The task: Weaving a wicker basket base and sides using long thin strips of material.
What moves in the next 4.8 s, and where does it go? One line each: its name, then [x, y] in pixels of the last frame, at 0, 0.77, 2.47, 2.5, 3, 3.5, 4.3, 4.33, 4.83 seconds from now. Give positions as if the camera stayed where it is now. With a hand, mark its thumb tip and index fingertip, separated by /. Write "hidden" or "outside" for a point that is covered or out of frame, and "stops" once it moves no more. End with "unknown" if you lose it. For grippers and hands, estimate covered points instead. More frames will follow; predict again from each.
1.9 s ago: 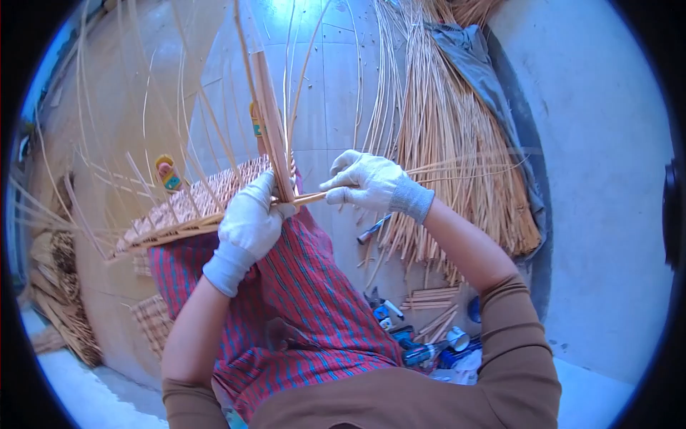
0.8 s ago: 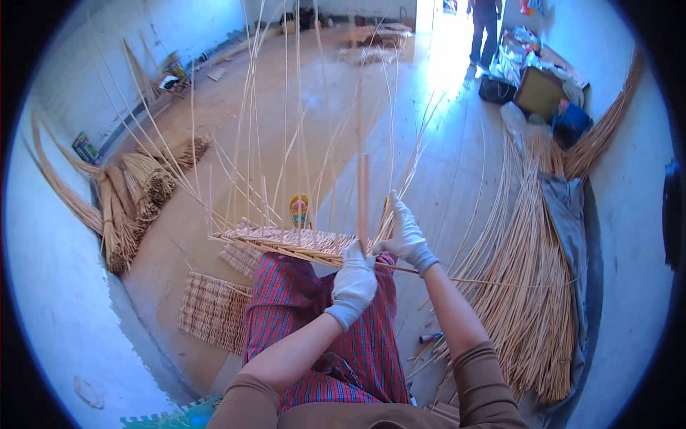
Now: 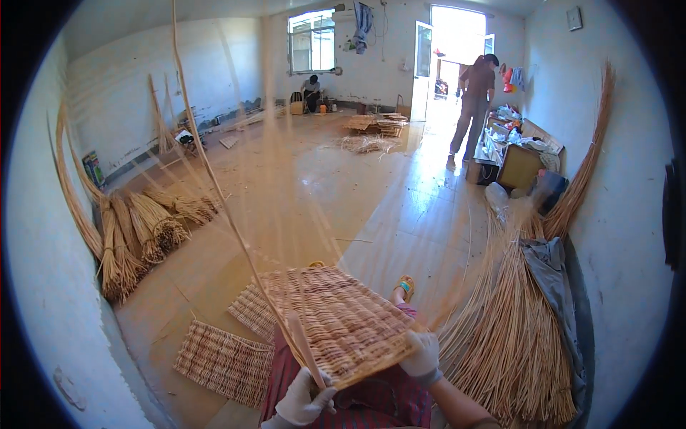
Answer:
partly woven wicker basket with upright strips: [332, 320] [359, 338] [347, 334] [349, 333] [368, 336] [354, 332] stops
left hand: [334, 387]/[326, 378] [308, 362]/[304, 354] [328, 356]/[310, 359] [327, 355]/[309, 359] [330, 356]/[312, 358] [329, 350]/[310, 347] [321, 349]/[303, 346] [321, 350]/[303, 347] [323, 354]/[307, 352]
right hand: [398, 350]/[405, 335] [364, 372]/[377, 345] [369, 379]/[358, 368] [372, 381]/[362, 370] [378, 394]/[383, 389] [390, 340]/[407, 344] [397, 305]/[427, 269] [400, 313]/[433, 280] [398, 290]/[431, 257]

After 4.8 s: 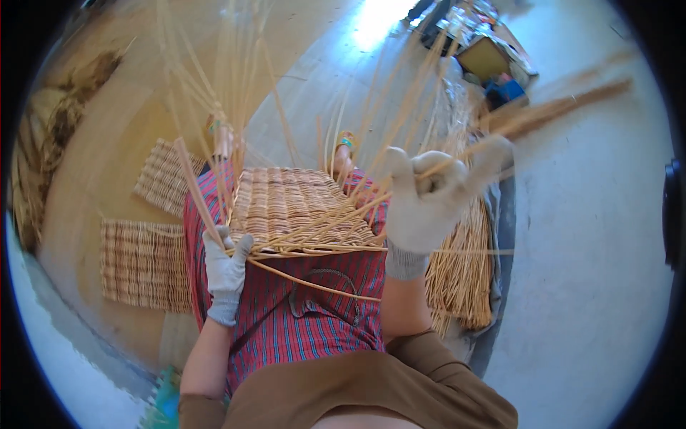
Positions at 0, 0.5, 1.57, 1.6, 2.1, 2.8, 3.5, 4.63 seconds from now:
partly woven wicker basket with upright strips: [297, 211] [275, 211] [282, 212] [283, 214] [296, 212] [284, 210] [288, 213] [304, 213]
left hand: [250, 235]/[227, 232] [254, 235]/[230, 232] [276, 257]/[288, 233] [275, 258]/[288, 235] [275, 258]/[289, 241] [277, 252]/[291, 241] [301, 258]/[311, 232] [299, 258]/[313, 236]
right hand: [382, 158]/[442, 125] [312, 184]/[311, 161] [315, 233]/[310, 221] [335, 226]/[328, 212] [324, 293]/[318, 281] [332, 173]/[339, 162] [387, 257]/[385, 244] [345, 267]/[326, 291]

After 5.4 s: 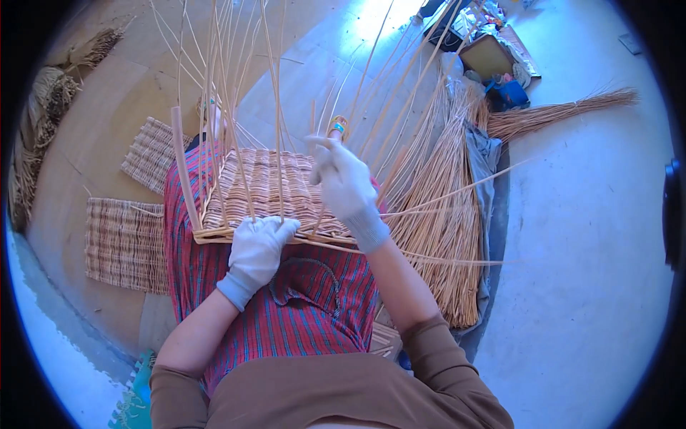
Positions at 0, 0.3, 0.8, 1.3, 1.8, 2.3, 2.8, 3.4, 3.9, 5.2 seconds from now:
partly woven wicker basket with upright strips: [277, 193] [270, 193] [281, 194] [281, 190] [273, 194] [291, 192] [291, 191] [281, 178] [267, 180] [265, 180]
left hand: [282, 247]/[289, 225] [308, 242]/[319, 215] [305, 242]/[318, 221] [305, 233]/[315, 219] [326, 237]/[334, 217] [334, 241]/[339, 226] [323, 226]/[333, 188] [306, 198]/[316, 180] [313, 206]/[328, 169] [358, 171]/[350, 169]
right hand: [316, 158]/[311, 151] [282, 138]/[279, 135] [354, 245]/[336, 263] [370, 173]/[394, 141] [318, 114]/[311, 124] [364, 237]/[354, 240] [348, 151]/[374, 103] [323, 104]/[339, 46] [346, 207]/[355, 168] [353, 203]/[359, 184]

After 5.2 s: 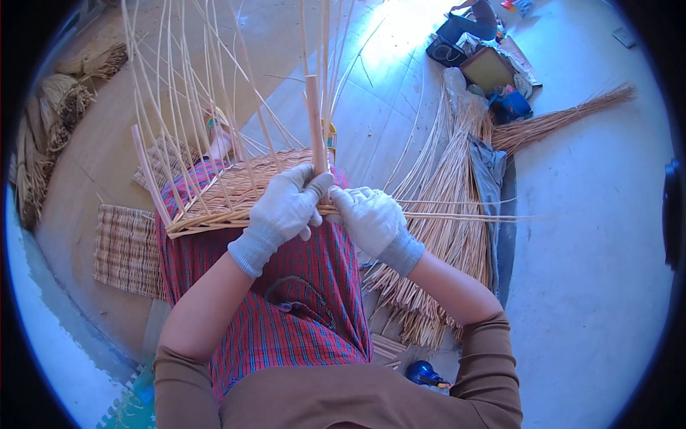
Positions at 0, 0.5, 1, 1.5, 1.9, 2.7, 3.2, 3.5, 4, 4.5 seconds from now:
partly woven wicker basket with upright strips: [247, 190] [271, 183] [266, 183] [199, 170] [225, 203] [245, 149] [236, 160] [248, 149] stops
left hand: [331, 179]/[328, 178] [321, 197]/[318, 199] [315, 223]/[308, 202] [201, 153]/[203, 150] [216, 315]/[204, 303] [182, 200]/[179, 189] [178, 201]/[178, 192] [188, 199]/[187, 188] [192, 195]/[190, 186] [206, 187]/[195, 187]
right hand: [333, 213]/[338, 194] [347, 213]/[339, 205] [328, 191]/[316, 120] [262, 185]/[271, 118] [291, 240]/[273, 228] [226, 201]/[223, 174] [187, 63]/[177, 44] [336, 152]/[324, 152] [238, 166]/[239, 152] [251, 165]/[247, 142]

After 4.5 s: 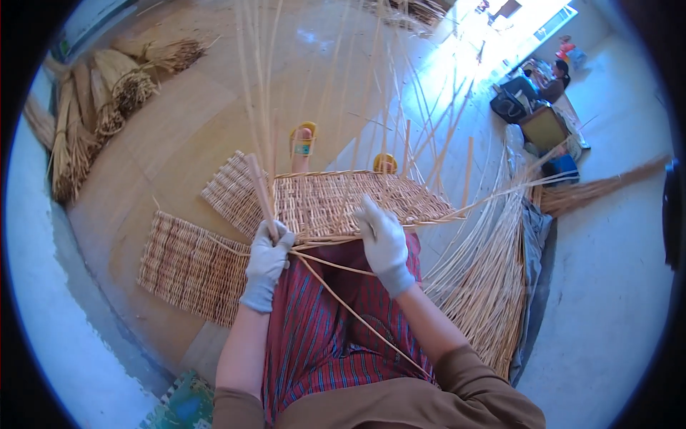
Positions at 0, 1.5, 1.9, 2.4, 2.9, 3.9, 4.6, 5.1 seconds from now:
partly woven wicker basket with upright strips: [348, 206] [351, 208] [337, 212] [329, 213] [344, 209] [342, 210] stops
left hand: [293, 236]/[281, 234] [297, 229]/[277, 230] [301, 228]/[278, 231] [313, 242]/[297, 217] [318, 238]/[321, 226] [316, 241]/[322, 231] stops
right hand: [354, 229]/[355, 207] [294, 185]/[286, 146] [332, 210]/[325, 199] [310, 200]/[301, 212] [300, 186]/[292, 192] [385, 216]/[405, 174] [395, 196]/[416, 142] [392, 203]/[400, 155]

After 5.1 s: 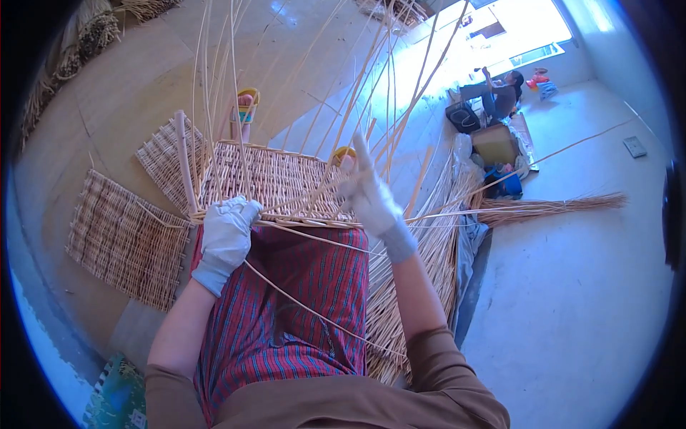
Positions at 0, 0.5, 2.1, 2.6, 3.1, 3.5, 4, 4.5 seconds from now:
partly woven wicker basket with upright strips: [279, 186] [277, 188] [274, 194] [297, 193] [300, 196] [288, 193] [303, 199] [275, 193]
left hand: [251, 218]/[255, 209] [263, 225]/[265, 203] [271, 224]/[283, 208] [270, 222]/[283, 212] [290, 233]/[300, 209] [297, 226]/[313, 207] [299, 229]/[312, 215] [297, 228]/[313, 217]
right hand: [339, 188]/[357, 140] [278, 155]/[270, 150] [260, 132]/[263, 128] [334, 220]/[339, 205] [291, 141]/[294, 137] [355, 220]/[356, 210] [371, 225]/[387, 201] [295, 149]/[302, 143]

